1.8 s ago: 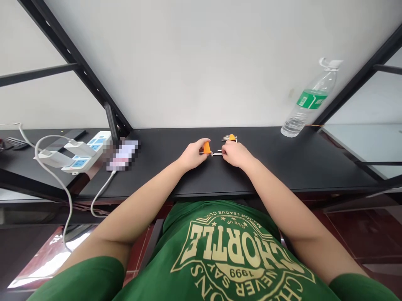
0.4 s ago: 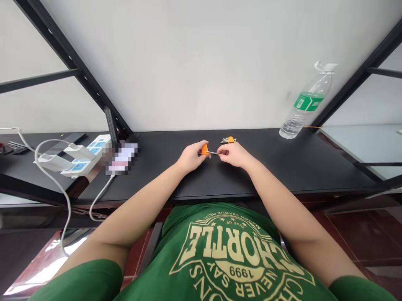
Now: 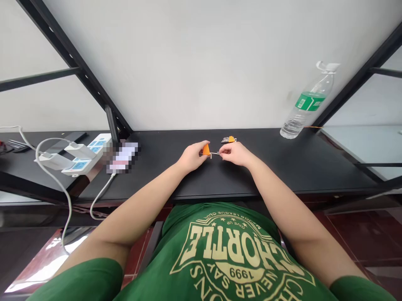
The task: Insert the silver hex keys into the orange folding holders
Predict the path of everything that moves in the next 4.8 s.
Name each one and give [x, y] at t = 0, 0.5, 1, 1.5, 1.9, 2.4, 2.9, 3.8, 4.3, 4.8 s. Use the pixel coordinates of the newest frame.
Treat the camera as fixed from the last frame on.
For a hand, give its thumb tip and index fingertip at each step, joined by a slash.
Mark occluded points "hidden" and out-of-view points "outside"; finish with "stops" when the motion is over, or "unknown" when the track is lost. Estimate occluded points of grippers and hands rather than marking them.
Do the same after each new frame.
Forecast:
medium silver hex key: hidden hidden hidden [219, 154] [216, 154] [217, 163] [216, 149] [217, 151] [214, 154] hidden
right hand: [223, 156]/[221, 157] [223, 155]/[222, 156] [210, 152]/[218, 152] [225, 154]/[224, 157] [225, 156]/[223, 157] [223, 163]/[223, 161] [222, 152]/[225, 150] [216, 152]/[224, 152] [210, 152]/[216, 152] [228, 155]/[227, 157]

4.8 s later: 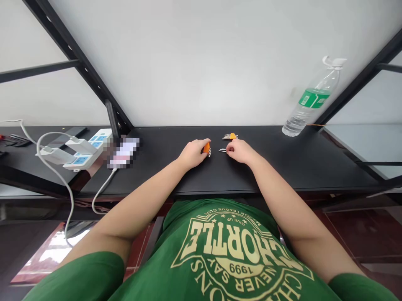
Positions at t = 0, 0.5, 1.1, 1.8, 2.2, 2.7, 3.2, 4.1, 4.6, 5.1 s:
orange hex key holder: [206, 148] [208, 148] [208, 150] [212, 154] [210, 149] stops
left hand: [205, 152]/[211, 142] [206, 153]/[212, 142] [207, 154]/[213, 145] [212, 157]/[213, 153] [208, 154]/[213, 145] stops
right hand: [229, 152]/[228, 154] [226, 157]/[225, 156] [220, 154]/[221, 155] [212, 150]/[217, 150] [227, 150]/[225, 151] [226, 158]/[226, 158] [223, 155]/[222, 155] [220, 152]/[222, 154] [212, 147]/[218, 147] [223, 148]/[225, 151]

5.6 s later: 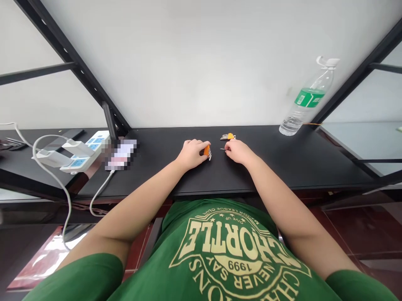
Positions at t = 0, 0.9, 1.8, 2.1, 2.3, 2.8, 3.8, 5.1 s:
small silver hex key: [223, 149] [223, 149] [224, 150] [224, 150] [224, 149] [215, 148] [212, 149] hidden
right hand: [228, 151]/[227, 153] [230, 151]/[226, 153] [229, 150]/[226, 154] [229, 152]/[228, 155] [229, 151]/[228, 154] [220, 153]/[217, 153] [214, 149]/[215, 151] [227, 157]/[231, 157]

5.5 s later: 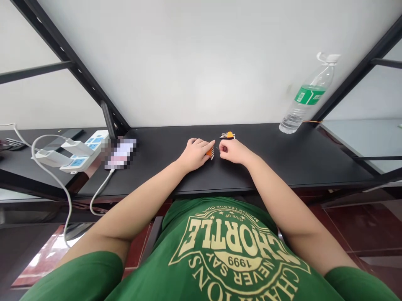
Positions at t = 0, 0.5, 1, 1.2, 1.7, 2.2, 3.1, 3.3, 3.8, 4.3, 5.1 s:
tiny silver hex key: [220, 150] [217, 148] [216, 145] [213, 146] [212, 146] hidden hidden hidden hidden hidden hidden
left hand: [208, 154]/[216, 142] [207, 155]/[215, 145] [207, 155]/[215, 147] [208, 155]/[214, 149] [208, 154]/[213, 146] [210, 153]/[215, 146] [210, 154]/[210, 145] stops
right hand: [223, 155]/[223, 153] [221, 151]/[221, 152] [219, 147]/[218, 152] [217, 147]/[215, 153] [215, 151]/[213, 148] [215, 150]/[216, 146] [212, 156]/[212, 151] [212, 158]/[212, 152] [212, 154]/[212, 150] [213, 157]/[211, 150] [216, 151]/[214, 146]

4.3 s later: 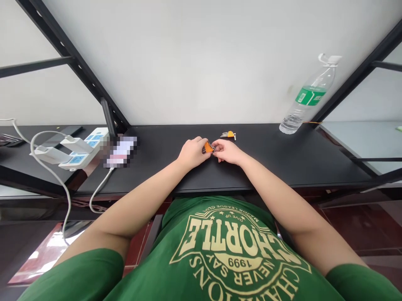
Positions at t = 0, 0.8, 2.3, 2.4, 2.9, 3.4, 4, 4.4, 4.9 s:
medium silver hex key: hidden hidden [217, 141] [220, 143] hidden hidden [227, 141] hidden hidden
left hand: [210, 152]/[208, 146] [210, 153]/[208, 146] [210, 151]/[208, 144] [209, 151]/[207, 145] [208, 150]/[206, 145] [208, 151]/[206, 145] [208, 150]/[206, 146] [208, 150]/[206, 145] [211, 150]/[213, 139]
right hand: [214, 156]/[211, 149] [217, 150]/[215, 145] [225, 146]/[224, 142] [227, 144]/[226, 141] [231, 145]/[231, 145] [231, 150]/[228, 150] [233, 142]/[231, 143] [226, 153]/[223, 151] [210, 143]/[214, 141]

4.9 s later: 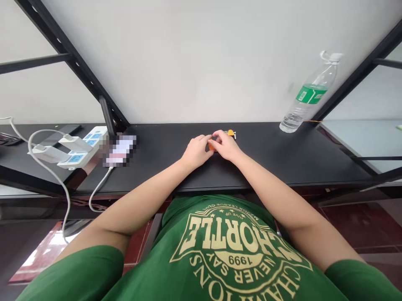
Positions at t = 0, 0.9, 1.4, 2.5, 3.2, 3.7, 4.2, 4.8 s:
orange hex key holder: [211, 146] [212, 145] [204, 141] stops
bunch of small silver hex keys: hidden hidden [223, 142] [232, 143] stops
left hand: [211, 149]/[212, 138] [211, 150]/[213, 141] [207, 147]/[204, 139] stops
right hand: [209, 142]/[213, 140] [215, 141]/[213, 143] [228, 137]/[226, 138] [238, 141]/[237, 142] [245, 145]/[242, 144] [246, 144]/[243, 142] [248, 143]/[243, 141] [242, 143]/[237, 142]

